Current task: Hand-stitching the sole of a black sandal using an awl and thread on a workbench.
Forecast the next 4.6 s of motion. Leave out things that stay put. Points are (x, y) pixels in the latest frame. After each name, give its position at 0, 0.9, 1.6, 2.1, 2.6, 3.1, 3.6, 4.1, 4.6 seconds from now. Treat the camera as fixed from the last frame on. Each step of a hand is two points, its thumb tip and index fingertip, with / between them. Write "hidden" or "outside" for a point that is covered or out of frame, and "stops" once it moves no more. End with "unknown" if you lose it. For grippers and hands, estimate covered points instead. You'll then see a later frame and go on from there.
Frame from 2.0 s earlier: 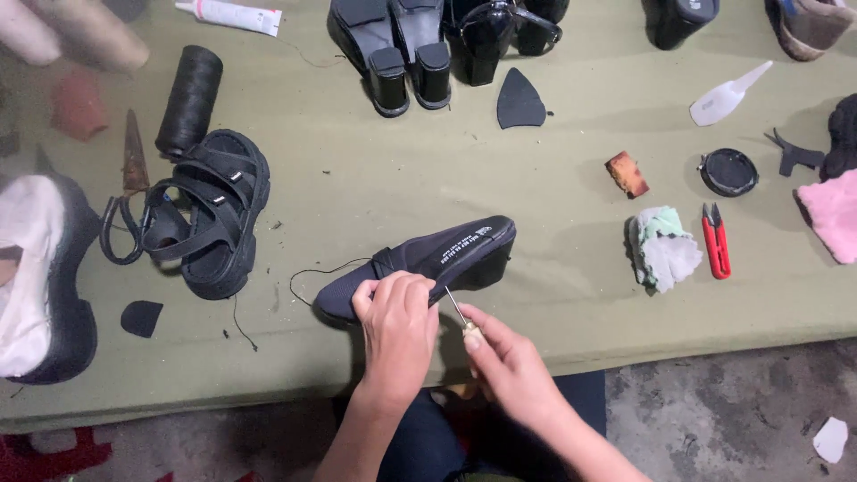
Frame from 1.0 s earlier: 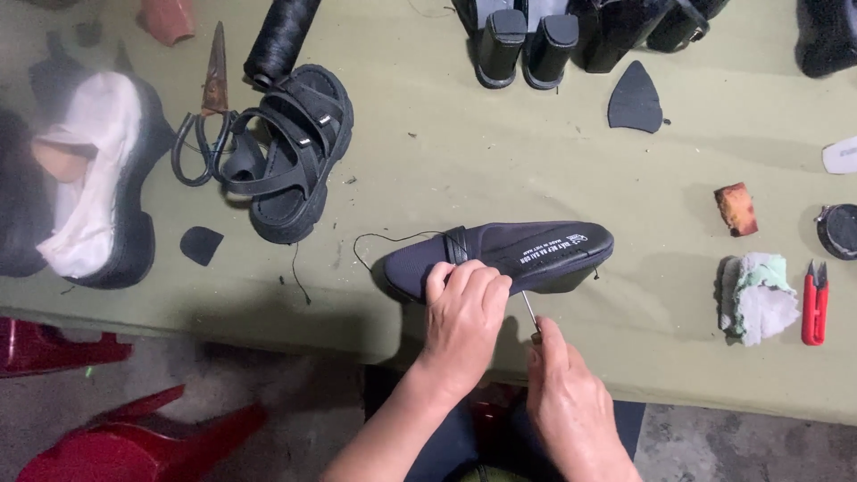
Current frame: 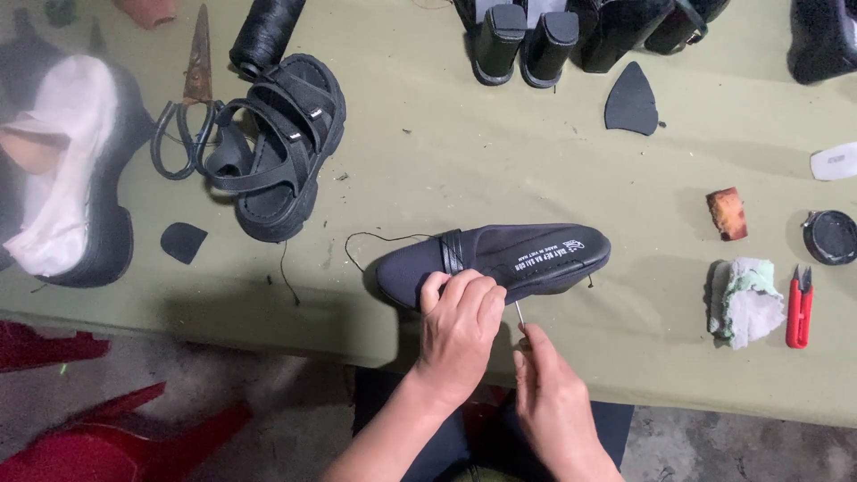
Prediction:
black slip-on mule shoe: (490, 262) (492, 258) (490, 253) (490, 258) (495, 267) (514, 287) stops
wooden-handled stitching awl: (525, 337) (529, 339) (534, 330) (535, 326) (522, 332) (528, 346) (532, 364) (523, 357) (532, 358)
left hand: (489, 288)/(500, 298) (485, 280)/(500, 287) (486, 280)/(499, 286) (490, 285)/(501, 289) (483, 294)/(496, 297) (490, 307)/(511, 312) (488, 315)/(511, 315) (488, 310)/(512, 317) (498, 310)/(514, 312)
right hand: (519, 359)/(524, 329) (525, 342)/(508, 323) (535, 332)/(514, 319) (534, 330)/(513, 316) (515, 342)/(507, 316) (524, 364)/(530, 328) (542, 362)/(516, 338) (518, 372)/(523, 336) (532, 364)/(515, 341)

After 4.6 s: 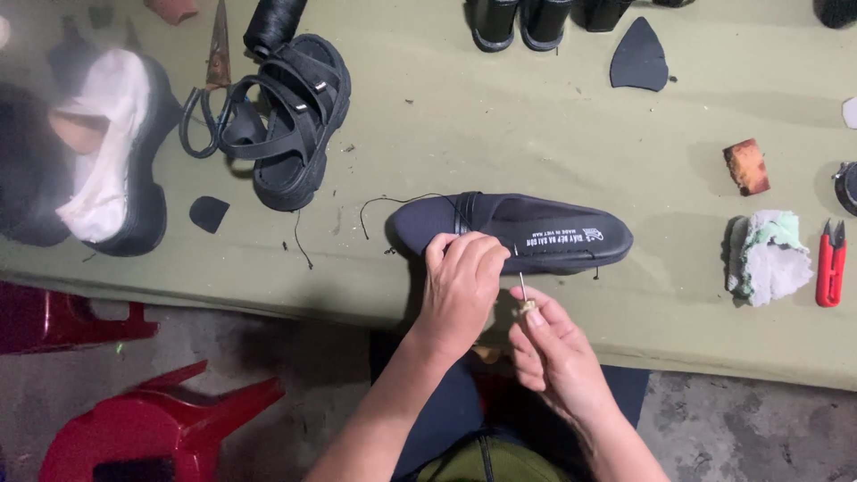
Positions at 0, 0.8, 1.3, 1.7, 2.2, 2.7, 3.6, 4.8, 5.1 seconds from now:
black slip-on mule shoe: (509, 233) (477, 146) (485, 150) (484, 159) stops
wooden-handled stitching awl: (528, 308) (511, 204) (516, 217) (511, 229) (511, 237) stops
left hand: (488, 256)/(503, 257) (486, 193)/(480, 152) (469, 152)/(481, 146) (477, 153)/(491, 155) (477, 148)/(486, 172) (462, 153)/(468, 181) (494, 145)/(501, 160) (468, 163)/(475, 191) (478, 180)/(484, 177)
right hand: (527, 312)/(512, 293) (508, 200)/(501, 207) (513, 200)/(498, 199) (509, 211)/(493, 210) (509, 217)/(493, 220) stops

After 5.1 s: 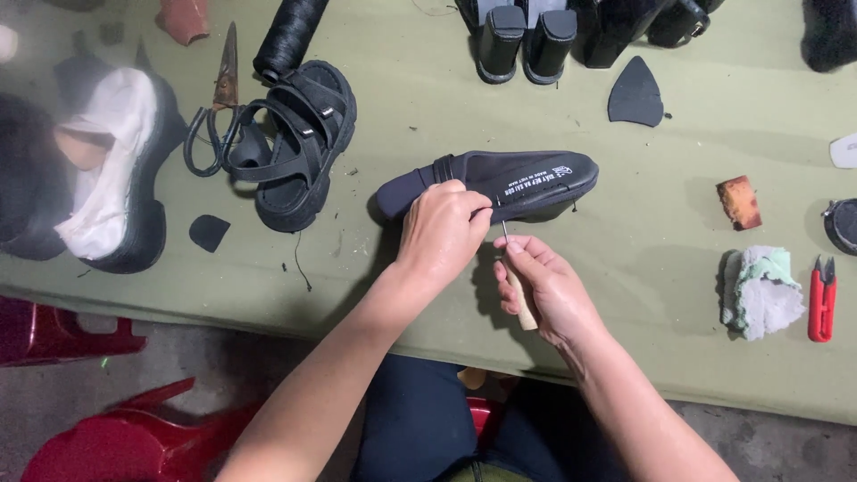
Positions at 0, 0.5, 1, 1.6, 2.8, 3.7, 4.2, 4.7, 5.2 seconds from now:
black slip-on mule shoe: (487, 187) (491, 186) (489, 180) (492, 192) (496, 189) (504, 192) (504, 193) (503, 193) (502, 185)
wooden-handled stitching awl: (512, 266) (514, 262) (518, 250) (510, 258) (519, 277) (529, 259) (532, 283) (529, 267) (525, 283)
left hand: (480, 209)/(486, 205) (489, 225)/(487, 203) (496, 209)/(486, 200) (490, 223)/(486, 219) stops
right hand: (513, 245)/(495, 245) (515, 241)/(499, 240) (520, 227)/(497, 223) (512, 260)/(499, 252) (522, 260)/(502, 253) (523, 276)/(532, 260) (540, 271)/(513, 258) (524, 285)/(532, 270) (531, 280)/(512, 265)

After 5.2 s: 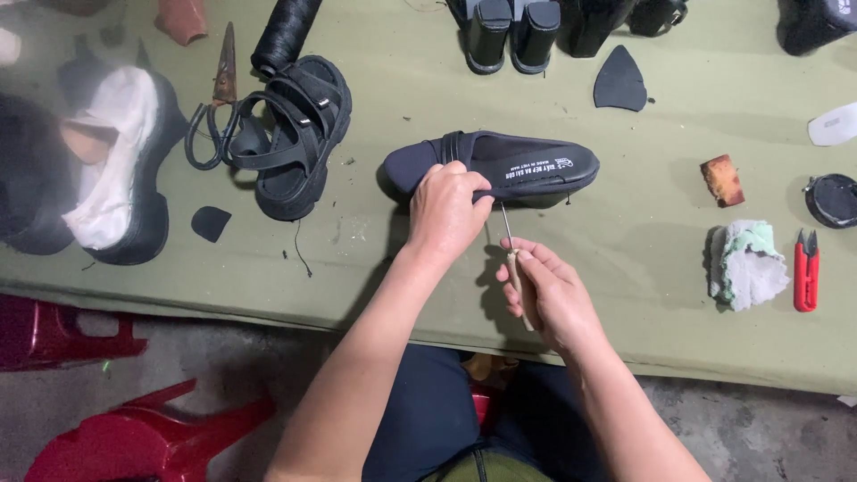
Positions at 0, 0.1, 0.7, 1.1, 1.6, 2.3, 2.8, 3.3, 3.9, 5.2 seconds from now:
black slip-on mule shoe: (490, 167) (491, 167) (485, 202) (483, 203) (484, 203) (478, 213) (474, 233) stops
wooden-handled stitching awl: (514, 260) (515, 258) (527, 258) (526, 258) (526, 263) (553, 259) (532, 291) (533, 287) (538, 281) (538, 281)
left hand: (483, 200)/(484, 190) (484, 197)/(485, 191) (478, 188)/(482, 201) (481, 190)/(483, 199) (482, 188)/(487, 189) (477, 240)/(480, 230) (469, 272)/(472, 262) (462, 270)/(465, 254) (457, 259)/(464, 254) (451, 250)/(456, 246)
right hand: (520, 256)/(502, 243) (523, 255)/(507, 242) (524, 268)/(529, 242) (517, 268)/(532, 241) (523, 267)/(529, 248) (538, 262)/(549, 238) (509, 296)/(533, 258) (515, 292)/(533, 258) stops

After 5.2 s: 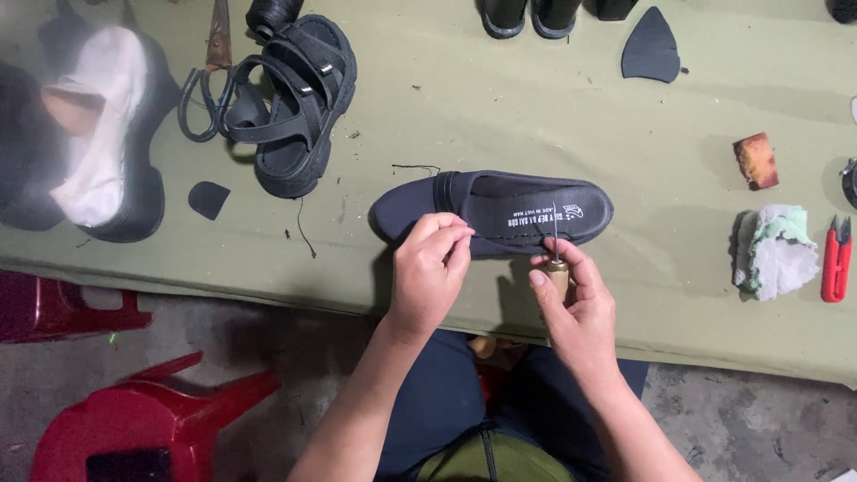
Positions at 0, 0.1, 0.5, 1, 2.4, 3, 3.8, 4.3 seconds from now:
black slip-on mule shoe: (491, 213) (491, 213) (491, 213) (497, 220) (498, 236) (492, 215) stops
wooden-handled stitching awl: (557, 269) (557, 269) (556, 269) (558, 285) (561, 302) (572, 291) (583, 291) (582, 295)
left hand: (464, 235)/(470, 231) (466, 234)/(470, 228) (461, 222)/(468, 209) (498, 263)/(500, 238) (480, 260)/(490, 243) (482, 256)/(489, 233) (507, 241)/(521, 238) (521, 251)/(532, 210)
right hand: (535, 275)/(552, 241) (535, 275)/(552, 241) (535, 275)/(552, 241) (539, 291)/(555, 256) (539, 307)/(552, 272) (552, 303)/(568, 260) (571, 298)/(577, 259) (570, 305)/(578, 263)

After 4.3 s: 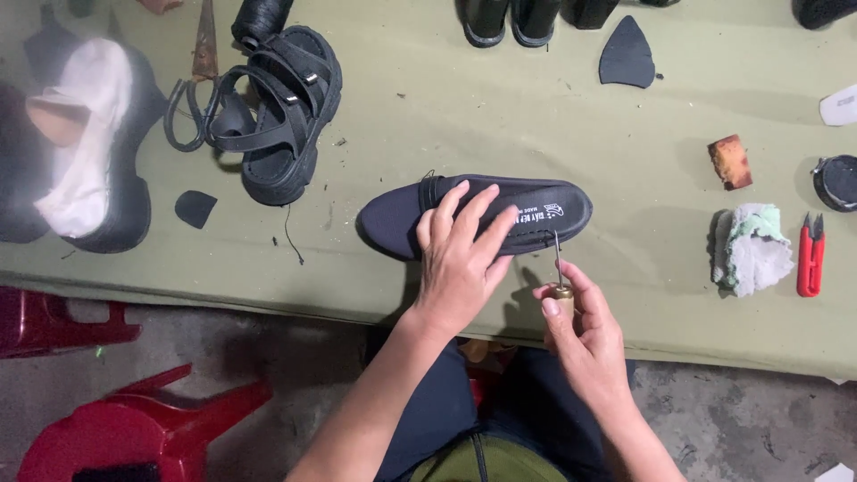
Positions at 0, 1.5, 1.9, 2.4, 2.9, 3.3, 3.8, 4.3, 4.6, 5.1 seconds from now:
black slip-on mule shoe: (475, 217) (472, 218) (472, 219) (476, 192) (478, 185) (479, 191) (472, 203) (469, 216) stops
wooden-handled stitching awl: (562, 295) (540, 304) (528, 308) (524, 312) (527, 311) (520, 306) (504, 307) (498, 315) (498, 313) (504, 311)
left hand: (504, 253)/(511, 213) (449, 252)/(459, 238) (456, 257)/(455, 231) (460, 233)/(461, 180) (465, 190)/(472, 163) (458, 217)/(466, 189) (449, 246)/(453, 224) (441, 254)/(447, 242) (437, 245)/(444, 248) (442, 254)/(445, 242)
right hand: (550, 304)/(558, 263) (534, 316)/(535, 272) (520, 318)/(519, 273) (516, 324)/(517, 280) (522, 322)/(521, 279) (515, 316)/(513, 275) (500, 314)/(497, 277) (493, 324)/(487, 291) (494, 321)/(487, 289) (499, 319)/(492, 286)

